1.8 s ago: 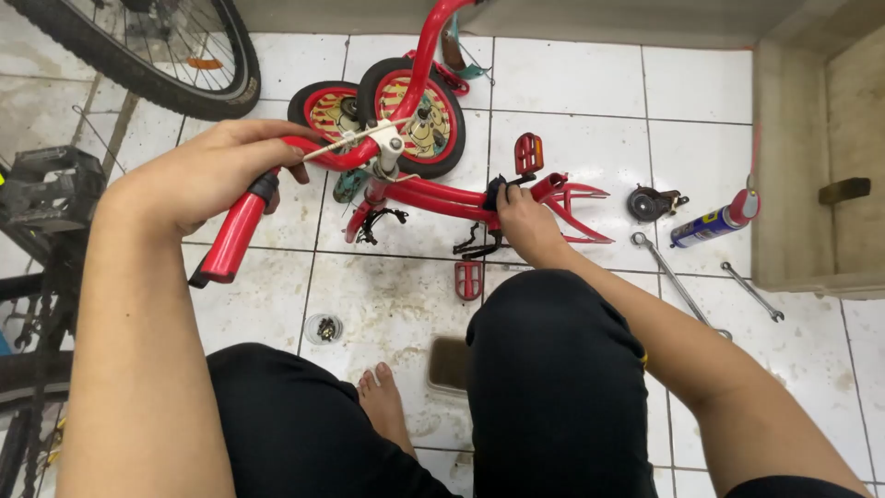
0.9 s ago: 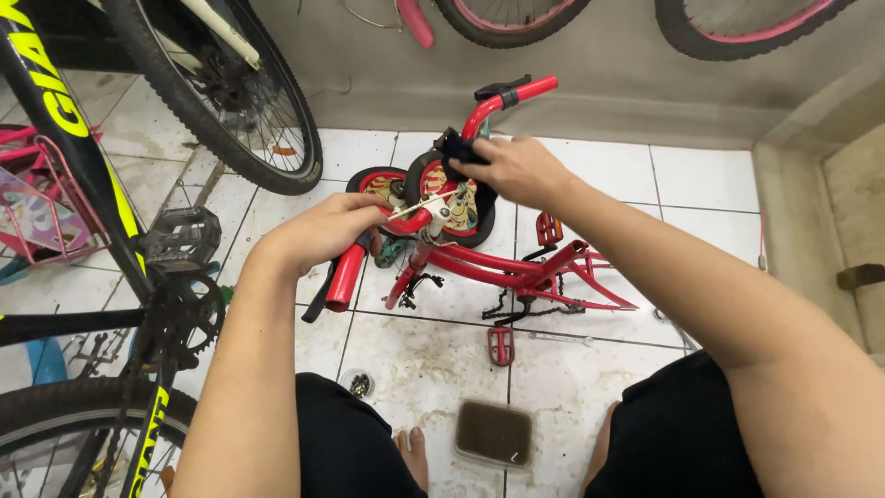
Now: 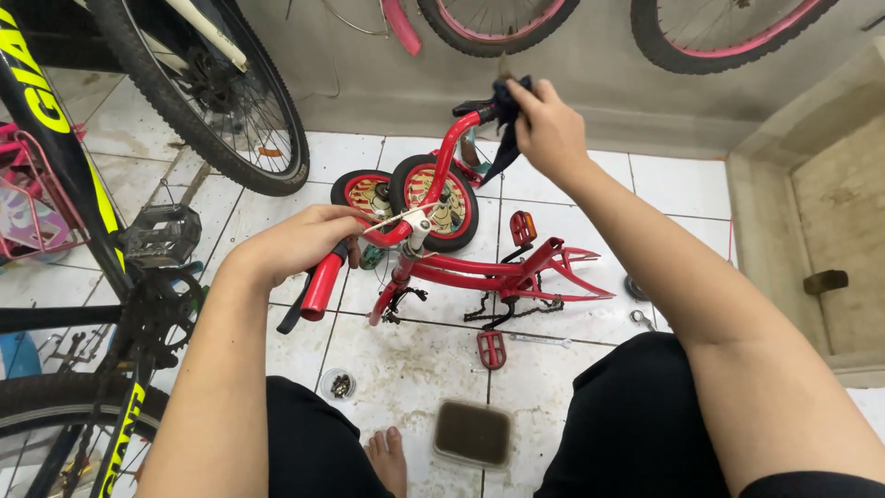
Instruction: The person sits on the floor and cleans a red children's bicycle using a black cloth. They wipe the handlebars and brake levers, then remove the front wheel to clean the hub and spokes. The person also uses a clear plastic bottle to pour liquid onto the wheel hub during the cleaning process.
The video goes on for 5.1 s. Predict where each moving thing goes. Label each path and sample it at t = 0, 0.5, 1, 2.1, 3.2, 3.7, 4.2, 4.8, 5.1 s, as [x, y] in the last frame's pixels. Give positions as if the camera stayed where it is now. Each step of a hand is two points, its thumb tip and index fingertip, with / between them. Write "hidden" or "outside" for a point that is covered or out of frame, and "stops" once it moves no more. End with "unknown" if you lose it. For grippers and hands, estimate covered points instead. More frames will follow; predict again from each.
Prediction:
black cloth: [506, 122] [532, 133] [533, 140] [528, 250] [536, 247] [535, 265] stops
left hand: [363, 223]/[381, 241] [360, 219]/[371, 212] [351, 241]/[368, 198] [372, 231]/[382, 223] [379, 230]/[379, 240] [360, 219]/[382, 229] [363, 210]/[380, 213] [341, 228]/[366, 203] [324, 211]/[346, 232]
right hand: [523, 115]/[510, 82] [541, 130]/[534, 97] [545, 135]/[545, 115] [541, 249]/[528, 238] [540, 257]/[539, 229] [531, 266]/[547, 257] [537, 269]/[555, 255] [533, 266]/[546, 256] [531, 261]/[551, 254]

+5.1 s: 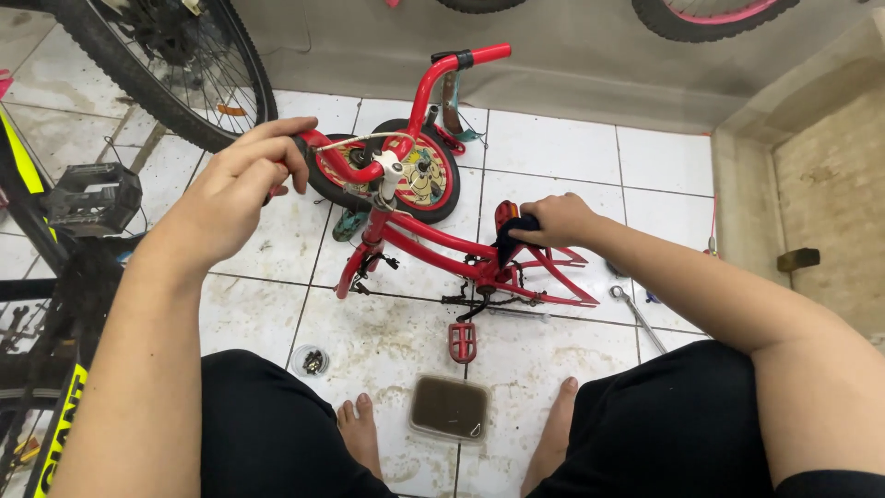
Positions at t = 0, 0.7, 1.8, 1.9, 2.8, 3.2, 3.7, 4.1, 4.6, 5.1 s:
black cloth: [514, 234] [514, 235] [516, 227] [519, 226] [504, 221] [515, 215] [512, 237] [515, 198] [516, 241] [526, 232]
left hand: [271, 172]/[298, 197] [330, 176]/[303, 211] [339, 176]/[313, 211] [337, 178]/[311, 214] [337, 177]/[332, 209] [292, 167]/[287, 217] [304, 165]/[300, 214] [306, 171]/[294, 218] [312, 168]/[307, 213] [317, 176]/[334, 187]
right hand: [509, 234]/[530, 227] [513, 231]/[525, 227] [515, 223]/[522, 225] [512, 233]/[539, 222] [512, 212]/[510, 214] [511, 215]/[525, 209] [510, 233]/[512, 223] [518, 187]/[524, 185] [523, 231]/[509, 236] [531, 235]/[518, 237]

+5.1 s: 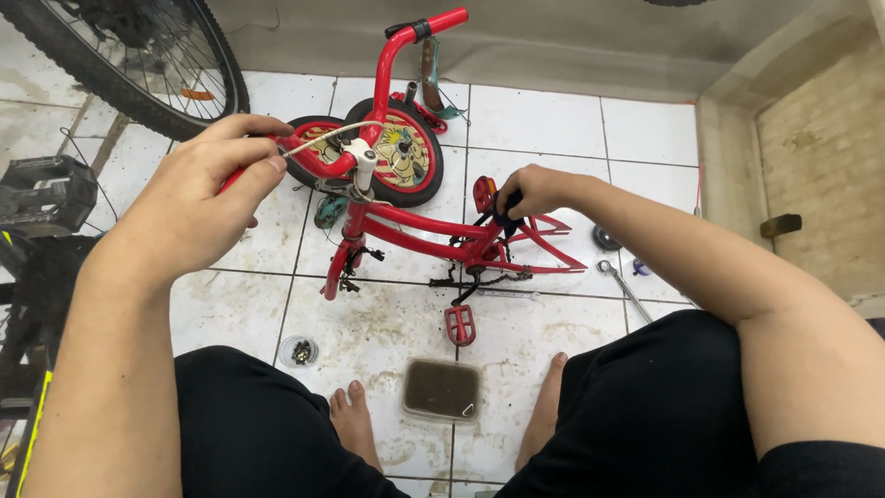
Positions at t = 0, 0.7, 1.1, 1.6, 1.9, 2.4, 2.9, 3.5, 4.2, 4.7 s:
black cloth: [509, 210] [521, 170] [506, 203] [519, 158] [504, 197] [503, 194] [471, 201] [402, 226] [428, 227] [408, 220]
red children's bicycle frame with handlebars: [409, 227] [410, 230] [409, 231] [407, 231] [407, 231] [405, 236] [390, 234] [356, 235] [349, 223] [349, 225]
left hand: [276, 160]/[298, 172] [277, 154]/[299, 172] [281, 157]/[299, 173] [276, 163]/[294, 181] [275, 162]/[288, 189] [276, 166]/[288, 191] [274, 170]/[283, 191] [243, 186]/[234, 211] [235, 181]/[236, 206] [230, 175]/[226, 203]
right hand: [514, 214]/[501, 216] [519, 186]/[508, 164] [505, 213]/[492, 184] [522, 142]/[522, 141] [499, 192]/[521, 189] [498, 185]/[524, 184] [470, 201]/[482, 193] [404, 230]/[398, 212] [427, 234]/[422, 217] [407, 231]/[396, 209]

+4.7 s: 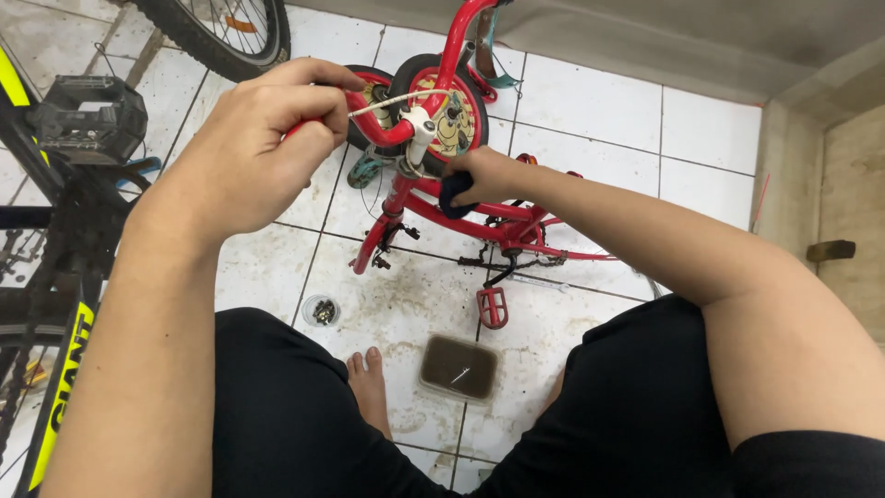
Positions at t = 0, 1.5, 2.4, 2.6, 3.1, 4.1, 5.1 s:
black cloth: [456, 194] [478, 203] [512, 214] [476, 188] [489, 204] [495, 210] [493, 211]
red children's bicycle frame with handlebars: [434, 202] [450, 202] [445, 202] [445, 200] [437, 203] [449, 204] [457, 210]
left hand: [317, 130]/[308, 161] [311, 144]/[310, 172] [305, 146]/[308, 173] [312, 139]/[312, 165] [313, 141]/[309, 166] [310, 149]/[315, 168] [318, 151]/[320, 172]
right hand: [454, 205]/[444, 180] [478, 214]/[467, 184] [520, 222]/[504, 200] [477, 192]/[463, 161] [491, 208]/[482, 197] [503, 221]/[490, 202] [502, 220]/[488, 199]

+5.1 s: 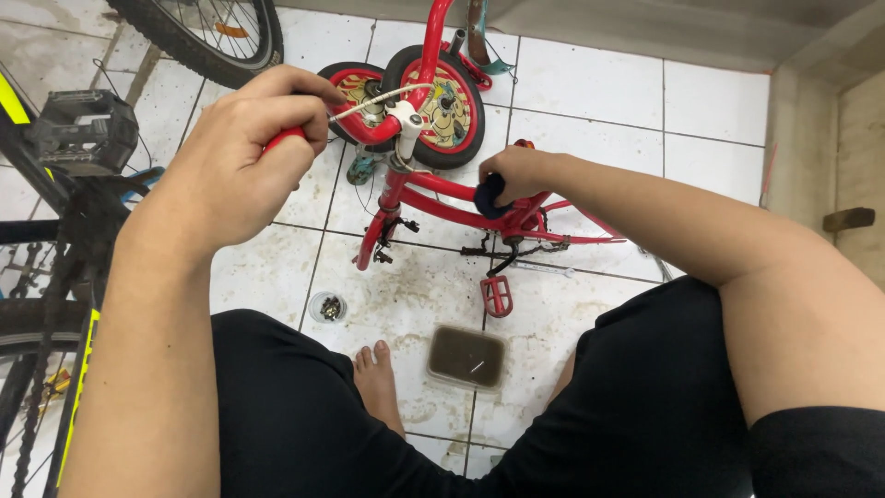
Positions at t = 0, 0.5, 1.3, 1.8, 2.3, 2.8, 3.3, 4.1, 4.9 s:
black cloth: [489, 196] [438, 182] [464, 190] [446, 187] [445, 184] [477, 198] [513, 203] [468, 201] [461, 197]
left hand: [293, 143]/[297, 164] [302, 138]/[304, 162] [294, 138]/[300, 166] [300, 142]/[308, 167] [305, 147]/[311, 172] [304, 155]/[308, 181] [298, 155]/[302, 181] [290, 154]/[293, 176] [289, 147]/[294, 170]
right hand: [500, 205]/[485, 185] [440, 191]/[435, 162] [473, 200]/[462, 177] [457, 195]/[438, 175] [453, 192]/[438, 164] [486, 203]/[476, 188] [525, 197]/[524, 192] [475, 202]/[467, 182] [474, 204]/[455, 178]

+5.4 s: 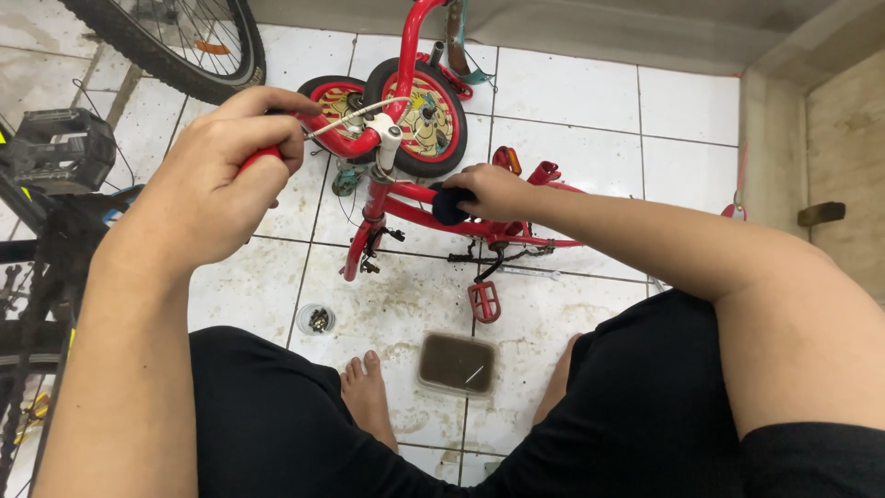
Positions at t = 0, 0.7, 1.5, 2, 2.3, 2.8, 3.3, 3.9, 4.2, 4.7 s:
black cloth: [451, 206] [522, 191] [517, 203] [507, 229] [528, 219] [524, 184] [512, 247] [501, 195] [525, 178] [568, 184]
red children's bicycle frame with handlebars: [418, 202] [394, 195] [412, 148] [451, 140] [453, 146] [453, 161] [458, 173] [437, 202] [462, 196] [514, 197]
left hand: [268, 161]/[272, 186] [281, 173]/[294, 192] [273, 197]/[277, 185] [294, 189]/[311, 177] [289, 185]/[309, 174] [289, 219]/[324, 195] [300, 226]/[312, 220] [384, 241]/[378, 236] [472, 237]/[435, 243] [565, 290]/[536, 248]
right hand: [461, 208]/[444, 187] [517, 191]/[533, 179] [509, 212]/[520, 206] [510, 226]/[513, 225] [537, 217]/[545, 217] [535, 190]/[546, 186] [528, 244]/[535, 239] [510, 181]/[508, 192] [535, 171]/[531, 174] [580, 176]/[593, 181]

